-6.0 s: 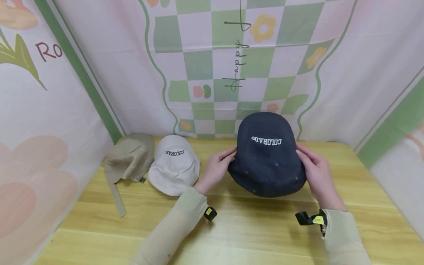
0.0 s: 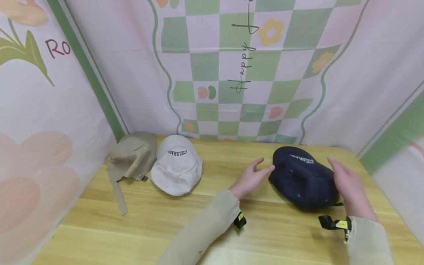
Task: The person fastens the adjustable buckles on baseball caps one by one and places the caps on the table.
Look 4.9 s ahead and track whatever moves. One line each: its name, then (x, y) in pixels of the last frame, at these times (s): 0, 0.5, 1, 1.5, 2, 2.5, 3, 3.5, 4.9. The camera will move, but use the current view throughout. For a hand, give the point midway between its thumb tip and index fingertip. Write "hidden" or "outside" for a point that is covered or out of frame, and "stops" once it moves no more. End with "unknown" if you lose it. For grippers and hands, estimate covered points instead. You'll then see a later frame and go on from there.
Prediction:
left hand: (276, 161) (265, 151) (256, 144) (245, 135) (229, 126) unknown
right hand: (342, 158) (330, 153) (328, 151) (324, 147) (319, 146) (317, 142) (309, 140) (296, 138) (253, 152)

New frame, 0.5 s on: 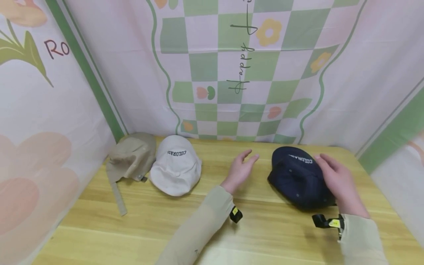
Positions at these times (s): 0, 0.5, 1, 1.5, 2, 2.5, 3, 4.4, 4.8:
left hand: (264, 151) (255, 144) (244, 135) (228, 126) unknown
right hand: (329, 153) (326, 150) (323, 147) (318, 146) (315, 142) (307, 139) (294, 138) (252, 152) (241, 156)

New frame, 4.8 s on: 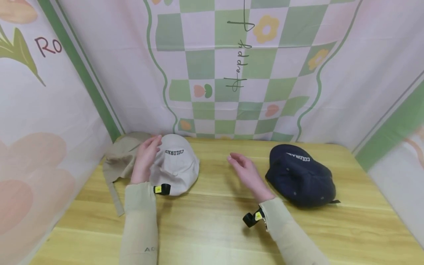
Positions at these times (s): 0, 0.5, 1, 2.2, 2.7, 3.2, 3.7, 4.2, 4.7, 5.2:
white Colorado baseball cap: (176, 165) (176, 165) (176, 165) (185, 165) (188, 163) (191, 162) (195, 151) (197, 146) (201, 146) (208, 148)
left hand: (168, 136) (166, 143) (167, 148) (177, 153) (180, 156) (181, 152) (182, 147) (187, 144) (190, 143) (195, 143)
right hand: (239, 155) (225, 159) (215, 162) (207, 168) (209, 168) (210, 167) (218, 163) (227, 155) (232, 153) (243, 148)

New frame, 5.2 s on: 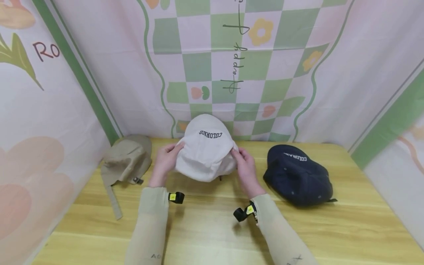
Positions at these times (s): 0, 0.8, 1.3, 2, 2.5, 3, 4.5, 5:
white Colorado baseball cap: (206, 149) (216, 149) (223, 149) (224, 156) (225, 152) (226, 148) (230, 138) (234, 136)
left hand: (193, 144) (208, 145) (215, 156) (212, 161) (208, 151) (210, 146) (213, 147) (218, 148)
right hand: (240, 148) (250, 146) (259, 145) (261, 146) (262, 146) (262, 146) (260, 152) (270, 150)

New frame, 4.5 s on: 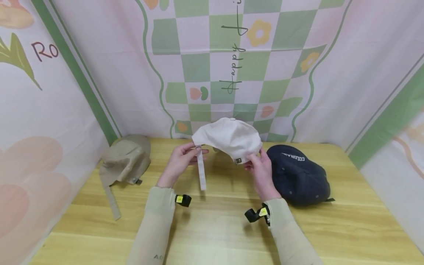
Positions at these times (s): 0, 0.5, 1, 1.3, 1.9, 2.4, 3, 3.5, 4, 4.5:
white Colorado baseball cap: (229, 138) (232, 136) (233, 134) (233, 134) (233, 137) (234, 137) (237, 135) (237, 134) (235, 135) (233, 137)
left hand: (212, 147) (216, 148) (219, 148) (220, 150) (223, 152) (223, 153) (227, 162) (232, 155) (232, 157) (231, 162)
right hand: (258, 152) (268, 150) (260, 153) (255, 156) (251, 161) (254, 159) (258, 152) (257, 153) stops

